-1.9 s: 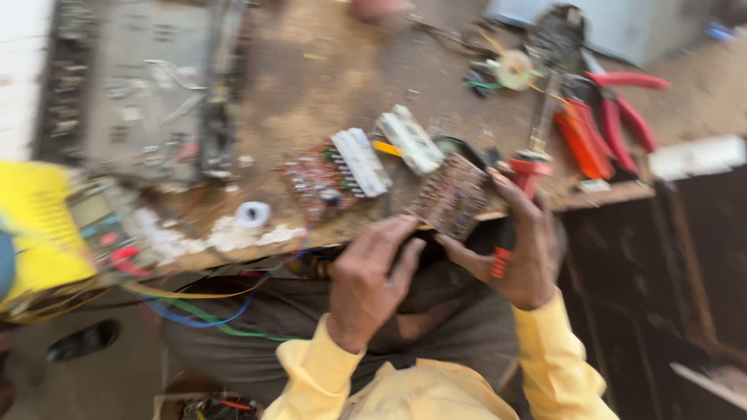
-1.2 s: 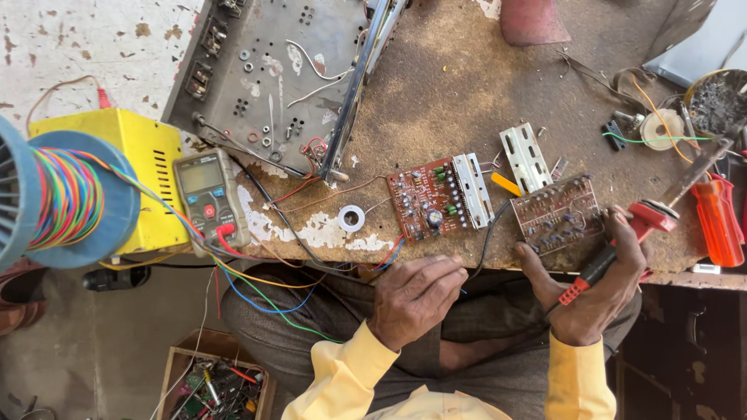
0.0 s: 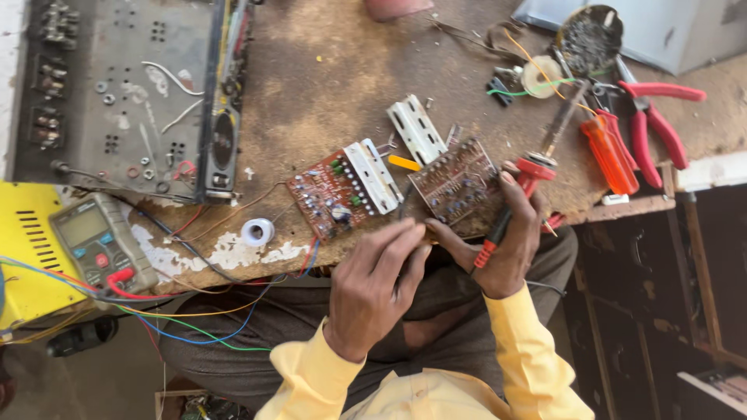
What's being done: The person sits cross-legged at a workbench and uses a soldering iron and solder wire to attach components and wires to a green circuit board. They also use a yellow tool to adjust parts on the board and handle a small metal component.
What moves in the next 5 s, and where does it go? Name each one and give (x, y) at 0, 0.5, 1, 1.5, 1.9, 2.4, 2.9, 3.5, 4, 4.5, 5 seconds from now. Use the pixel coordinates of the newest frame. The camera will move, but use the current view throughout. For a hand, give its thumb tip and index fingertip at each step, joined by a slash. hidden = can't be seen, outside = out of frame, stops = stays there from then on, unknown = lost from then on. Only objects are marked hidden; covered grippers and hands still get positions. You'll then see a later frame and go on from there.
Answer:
red and black soldering iron: (533, 170) (533, 173) (576, 192) (565, 305) (538, 294) (541, 287) (540, 279) (540, 282) (541, 283) (535, 283) (527, 269)
green circuit board with brown component side: (456, 181) (464, 182) (477, 187) (416, 204) (417, 205) (420, 207) (424, 206) (429, 205) (435, 209) stops
left hand: (421, 250)/(414, 230) (447, 212)/(447, 186) (452, 213)/(447, 194) (401, 230)/(421, 212) (405, 230)/(419, 214) (410, 231)/(425, 211) (414, 230)/(425, 213) (424, 230)/(432, 208) (430, 232)/(440, 209) (430, 232)/(442, 196) (432, 230)/(453, 195)
right hand: (435, 222)/(508, 183) (441, 223)/(509, 186) (468, 253)/(558, 215) (572, 341)/(600, 297) (536, 330)/(564, 293) (550, 313)/(569, 277) (544, 302)/(563, 271) (544, 306)/(566, 276) (547, 309)/(568, 276) (544, 308)/(563, 276) (535, 295)/(546, 261)

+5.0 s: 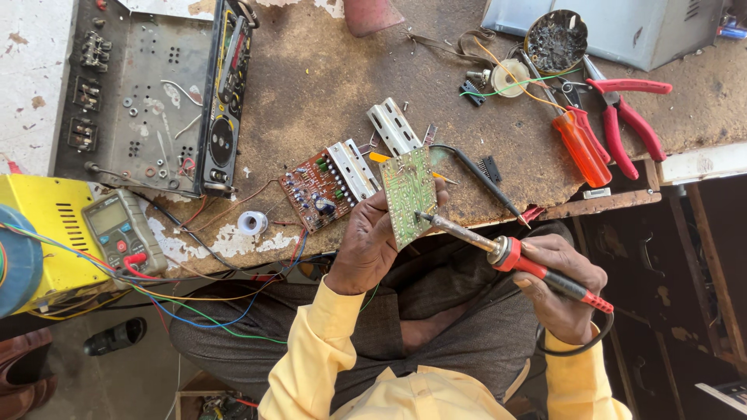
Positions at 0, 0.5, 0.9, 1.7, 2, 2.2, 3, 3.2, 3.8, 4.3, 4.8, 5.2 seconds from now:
red and black soldering iron: (507, 254) (509, 255) (512, 253) (512, 251) (510, 252) (516, 252) (515, 250) (516, 247) (522, 248) (526, 243) (523, 236) (521, 246)
green circuit board with brown component side: (409, 196) (411, 197) (410, 196) (413, 194) (415, 190) (420, 190) (423, 181) stops
left hand: (403, 212)/(427, 182) (405, 211)/(429, 183) (405, 211)/(429, 184) (405, 210)/(428, 181) (407, 206)/(429, 180) (413, 204)/(432, 181) (418, 196)/(435, 177) (419, 192)/(434, 180) (421, 203)/(437, 170) (424, 205)/(441, 171) (423, 202)/(440, 182) (419, 199)/(434, 189)
right hand: (514, 279)/(525, 245) (520, 282)/(529, 246) (522, 278)/(531, 245) (521, 273)/(530, 241) (516, 274)/(531, 246) (520, 277)/(536, 246) (522, 274)/(540, 246) (522, 271)/(542, 242) (536, 273)/(546, 243) (557, 261)/(543, 240) (559, 241)/(533, 234) (547, 260)/(540, 242)

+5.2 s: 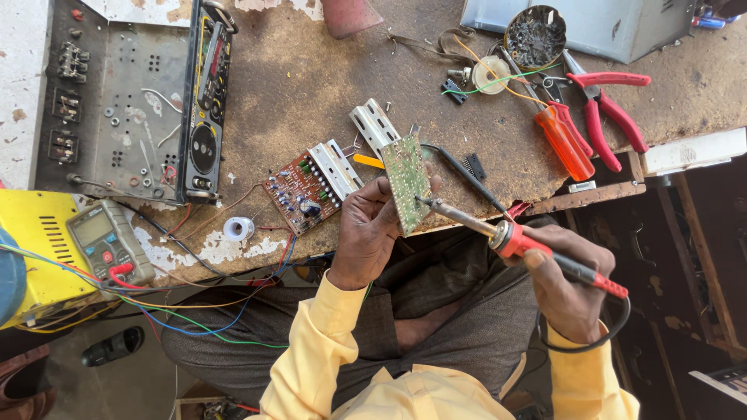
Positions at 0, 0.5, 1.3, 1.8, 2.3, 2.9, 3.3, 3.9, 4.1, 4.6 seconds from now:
red and black soldering iron: (508, 239) (504, 245) (705, 160) (746, 44) (691, 19) stops
green circuit board with brown component side: (406, 182) (404, 178) (457, 158) stops
red-handled long-nose pliers: (596, 102) (596, 102) (596, 102) (596, 102) (589, 89) (577, 101) (646, 182) (442, 260) (436, 261) (436, 261)
small dark component with metal leads: hidden hidden (423, 202) (377, 251) (391, 259) (411, 253) (405, 256) (410, 272) (405, 273) (404, 275)
left hand: (399, 197)/(415, 187) (400, 189)/(409, 174) (417, 215)/(414, 199) (374, 257)/(372, 244) (385, 262)/(386, 245) (404, 263)/(406, 243) (399, 266)/(403, 249) (404, 281)/(404, 263) (401, 283)/(401, 265) (402, 286)/(400, 268)
right hand: (529, 251)/(522, 234) (514, 259)/(529, 233) (708, 180)/(721, 164) (739, 71)/outside (583, 128)/(611, 92) (588, 128)/(601, 107) (632, 196)/(639, 194) (439, 246)/(443, 212) (432, 247)/(437, 215) (430, 244)/(437, 212)

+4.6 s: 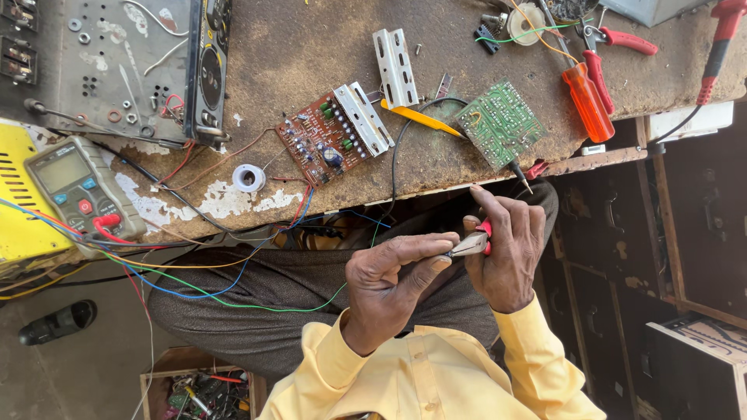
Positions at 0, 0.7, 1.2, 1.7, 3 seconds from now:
red-handled long-nose pliers: (482, 239) (476, 252) (465, 243) (462, 243) (564, 131)
small dark component with metal leads: (448, 253) (459, 270) (455, 265) (452, 265) (416, 244)
left hand: (445, 264)/(446, 245) (450, 276)/(453, 261) (446, 272)/(448, 255) (445, 271)/(446, 252) (410, 253)/(404, 240)
right hand: (464, 221)/(478, 186) (450, 228)/(467, 228) (442, 236)/(445, 208) (439, 234)/(443, 207) (540, 153)/(575, 113)

